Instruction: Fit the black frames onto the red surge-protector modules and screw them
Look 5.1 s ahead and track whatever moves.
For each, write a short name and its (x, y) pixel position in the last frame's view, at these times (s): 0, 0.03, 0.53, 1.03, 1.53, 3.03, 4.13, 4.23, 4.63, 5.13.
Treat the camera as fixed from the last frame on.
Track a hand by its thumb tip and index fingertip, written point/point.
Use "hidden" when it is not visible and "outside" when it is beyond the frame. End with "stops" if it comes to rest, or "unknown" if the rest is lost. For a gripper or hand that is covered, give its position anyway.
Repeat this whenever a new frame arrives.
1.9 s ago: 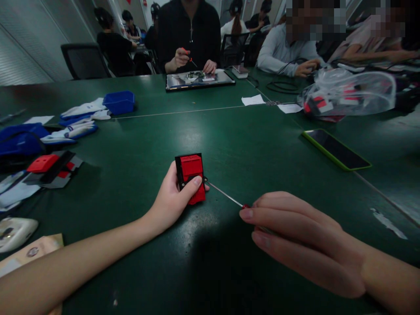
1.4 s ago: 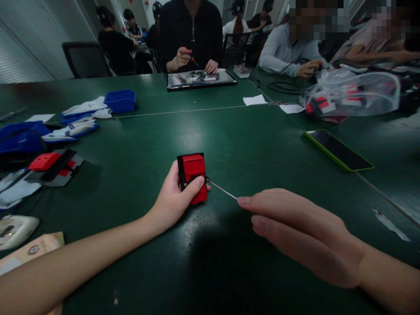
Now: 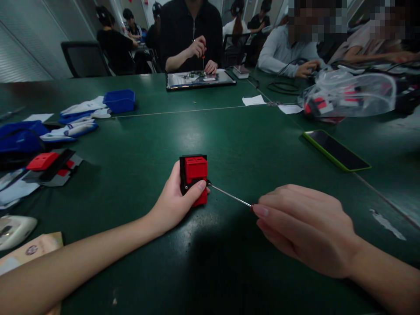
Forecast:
small screwdriver: (251, 206) (251, 206) (251, 203) (252, 205) (252, 204) (237, 217) stops
left hand: (206, 181)/(200, 168) (206, 182)/(200, 168) (207, 183)/(200, 165) (207, 183)/(200, 166) (206, 183)/(199, 167) (211, 189)/(202, 163) stops
right hand: (261, 218)/(248, 219) (261, 217)/(249, 220) (262, 218)/(246, 211) (264, 214)/(251, 209) (265, 218)/(250, 210) (245, 238)/(238, 226) (252, 236)/(238, 227) (251, 238)/(237, 225) (252, 232)/(240, 228) (255, 232)/(241, 227)

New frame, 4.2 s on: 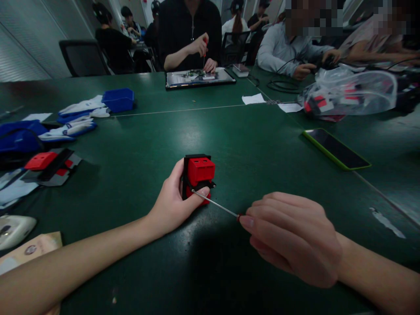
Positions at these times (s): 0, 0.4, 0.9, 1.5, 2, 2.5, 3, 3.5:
red module with fitted black frame: (199, 179) (199, 179) (199, 179) (199, 180) (199, 180) (198, 180) (184, 160) (114, 121)
small screwdriver: (238, 216) (238, 215) (238, 215) (237, 218) (237, 219) (234, 218) (218, 202) (216, 216)
left hand: (210, 188)/(203, 162) (210, 189)/(203, 163) (210, 188)/(203, 164) (210, 188)/(203, 165) (210, 189)/(204, 166) (210, 189)/(203, 166) (196, 167)/(187, 144) (132, 132)/(118, 117)
right hand: (250, 237)/(236, 224) (251, 231)/(239, 227) (255, 231)/(241, 226) (242, 235)/(237, 231) (245, 236)/(234, 231) (245, 234)/(232, 226) (231, 218)/(220, 210) (225, 225)/(221, 222)

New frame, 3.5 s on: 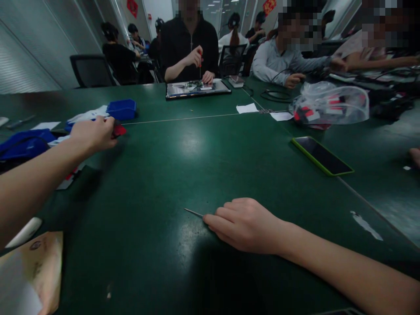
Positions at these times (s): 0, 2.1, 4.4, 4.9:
red module with fitted black frame: (117, 130) (100, 136) stops
small screwdriver: (205, 218) (204, 212) (219, 191) (220, 194)
red and grey surge-protector module: (66, 178) (66, 178) (171, 191) (178, 191)
black rectangular frame: hidden (41, 157) (204, 191) (204, 191)
left hand: (133, 141)/(121, 127) (84, 133)/(63, 140) (169, 198)/(185, 177) unknown
right hand: (212, 226)/(210, 224) (212, 222)/(204, 215) (220, 202)/(214, 188) (222, 202)/(214, 188)

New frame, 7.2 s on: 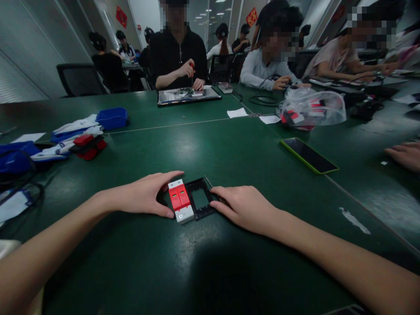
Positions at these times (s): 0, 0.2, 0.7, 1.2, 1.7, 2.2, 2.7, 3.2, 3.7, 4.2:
small screwdriver: (217, 195) (215, 195) (221, 193) (225, 199) (227, 204) stops
red and grey surge-protector module: (180, 200) (181, 201) (195, 207) (194, 208) (195, 214) (195, 216) (197, 214) stops
black rectangular frame: (200, 198) (198, 198) (206, 194) (207, 198) stops
left hand: (175, 213)/(184, 174) (180, 227)/(181, 174) (190, 236)/(193, 183) (192, 236)/(197, 193) (191, 239)/(198, 200) (191, 239)/(195, 202) (193, 243)/(195, 201) (194, 243)/(196, 196) stops
right hand: (212, 202)/(209, 193) (211, 203)/(210, 194) (214, 200)/(221, 200) (214, 200)/(225, 206) (215, 195)/(224, 198) (217, 194)/(212, 191) (216, 194)/(211, 191) (216, 197)/(212, 195) (216, 197)/(210, 189) (215, 197)/(212, 195)

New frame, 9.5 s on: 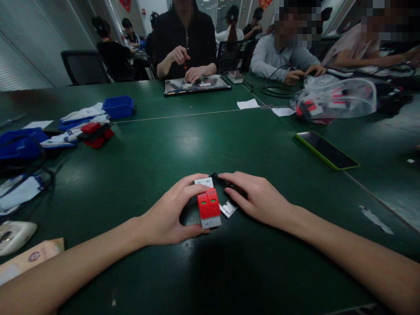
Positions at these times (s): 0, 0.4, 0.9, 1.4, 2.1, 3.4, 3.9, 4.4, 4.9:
red and grey surge-protector module: (208, 204) (208, 204) (209, 206) (211, 210) (213, 217) (213, 215) (213, 209) (212, 202) (210, 198)
black rectangular frame: (228, 186) (229, 193) (230, 197) (230, 201) (231, 203) (227, 189) (222, 196) (212, 199) (210, 197)
left hand: (205, 229)/(212, 189) (205, 230)/(211, 191) (205, 228)/(213, 194) (204, 230)/(215, 200) (204, 236)/(218, 203) (201, 237)/(218, 197) (208, 237)/(212, 192) (204, 222)/(208, 180) (204, 228)/(206, 174)
right hand: (228, 190)/(218, 179) (226, 195)/(215, 179) (230, 192)/(214, 184) (230, 195)/(213, 188) (229, 199)/(215, 196) (235, 180)/(225, 178) (244, 214)/(226, 213) (219, 251)/(200, 247) (219, 226)/(197, 217)

